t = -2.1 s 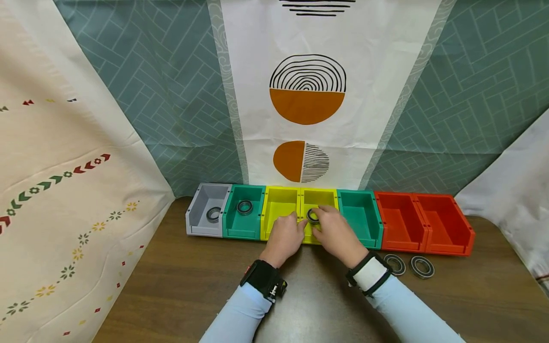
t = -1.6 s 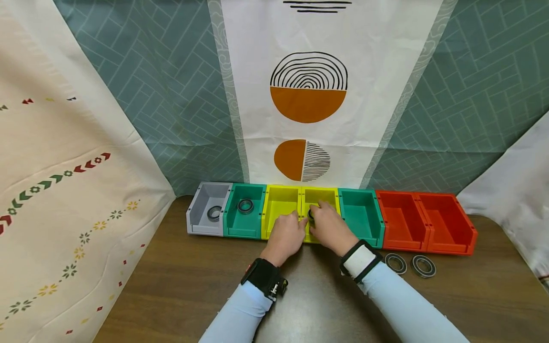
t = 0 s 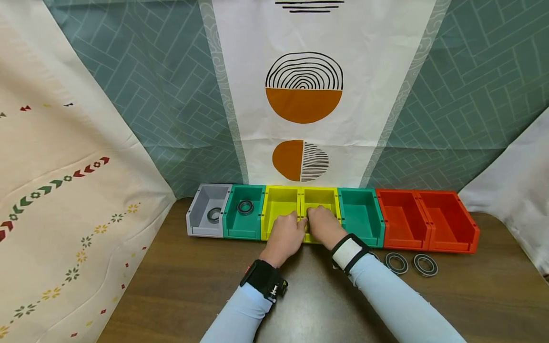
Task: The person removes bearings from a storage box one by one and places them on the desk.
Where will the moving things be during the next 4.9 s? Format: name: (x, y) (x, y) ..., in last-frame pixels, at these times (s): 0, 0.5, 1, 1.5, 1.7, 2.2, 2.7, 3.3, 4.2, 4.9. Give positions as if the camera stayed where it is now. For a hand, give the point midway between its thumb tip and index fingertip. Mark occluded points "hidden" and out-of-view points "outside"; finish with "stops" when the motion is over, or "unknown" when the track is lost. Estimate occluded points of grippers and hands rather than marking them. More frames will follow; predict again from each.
black and silver ring bearing: hidden hidden hidden hidden (312, 216) (318, 215) (324, 218) (334, 231) (343, 254) (342, 259)
right hand: (306, 222) (306, 223) (308, 221) (308, 216) (309, 217) (314, 216) (317, 216) (326, 231) (335, 253) (334, 260)

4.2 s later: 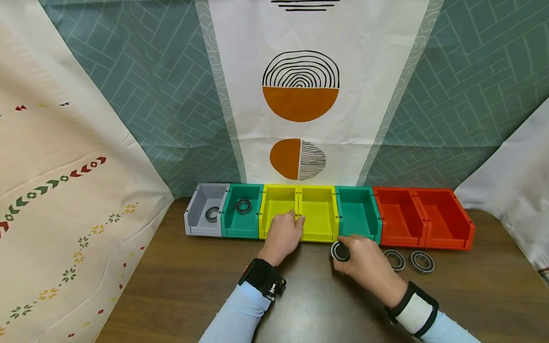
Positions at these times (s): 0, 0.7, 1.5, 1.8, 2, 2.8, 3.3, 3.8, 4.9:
right hand: (333, 251) (332, 258) (331, 260) (331, 260) (331, 260) (344, 230) (366, 209) (372, 218) (374, 217)

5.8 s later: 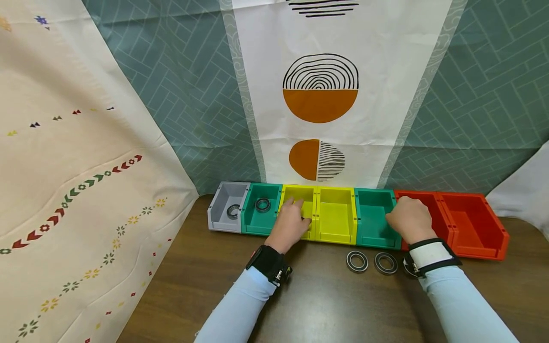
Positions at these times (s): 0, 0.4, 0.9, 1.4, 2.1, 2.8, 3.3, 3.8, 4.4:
black and silver ring bearing: hidden (304, 220) hidden hidden (305, 209) (308, 212) (321, 228) (328, 248) (329, 256)
left hand: (303, 210) (303, 213) (303, 224) (302, 222) (302, 207) (312, 209) (327, 229) (331, 246) (333, 257)

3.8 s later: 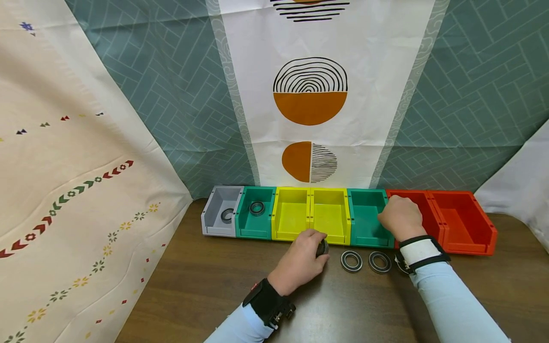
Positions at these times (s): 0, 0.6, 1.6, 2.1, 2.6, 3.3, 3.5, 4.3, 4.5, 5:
black and silver ring bearing: (322, 249) (323, 257) (326, 260) (326, 260) (323, 258) stops
left hand: (325, 247) (327, 258) (328, 262) (328, 262) (327, 255) (306, 227) (292, 214) (262, 198) (262, 200) (263, 204)

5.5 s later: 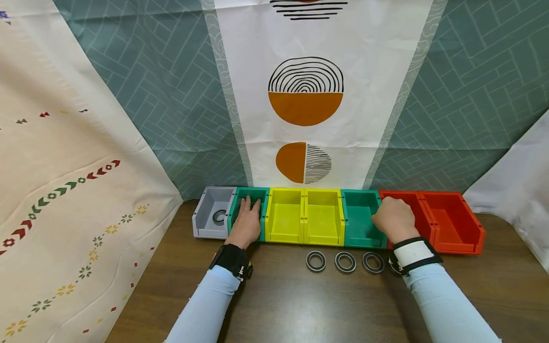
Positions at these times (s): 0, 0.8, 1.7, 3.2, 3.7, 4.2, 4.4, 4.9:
black and silver ring bearing: hidden hidden hidden (259, 206) (268, 215) (275, 222) (279, 229) (289, 244)
left hand: (256, 207) (256, 210) (256, 214) (262, 201) (273, 211) (280, 218) (283, 225) (295, 244)

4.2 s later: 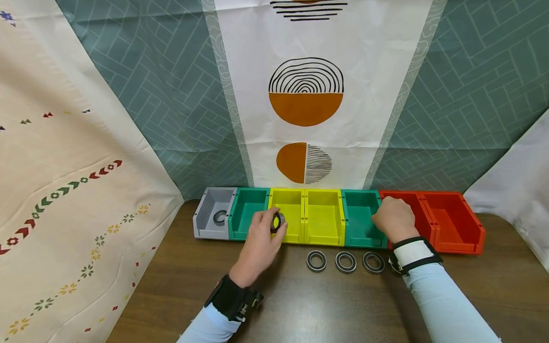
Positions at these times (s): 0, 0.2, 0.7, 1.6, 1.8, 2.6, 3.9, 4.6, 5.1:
black and silver ring bearing: (275, 222) (279, 228) (289, 244) (292, 257) stops
left hand: (280, 218) (283, 225) (295, 244) (296, 258) (296, 259) (295, 261) (261, 214) (219, 204) (216, 212)

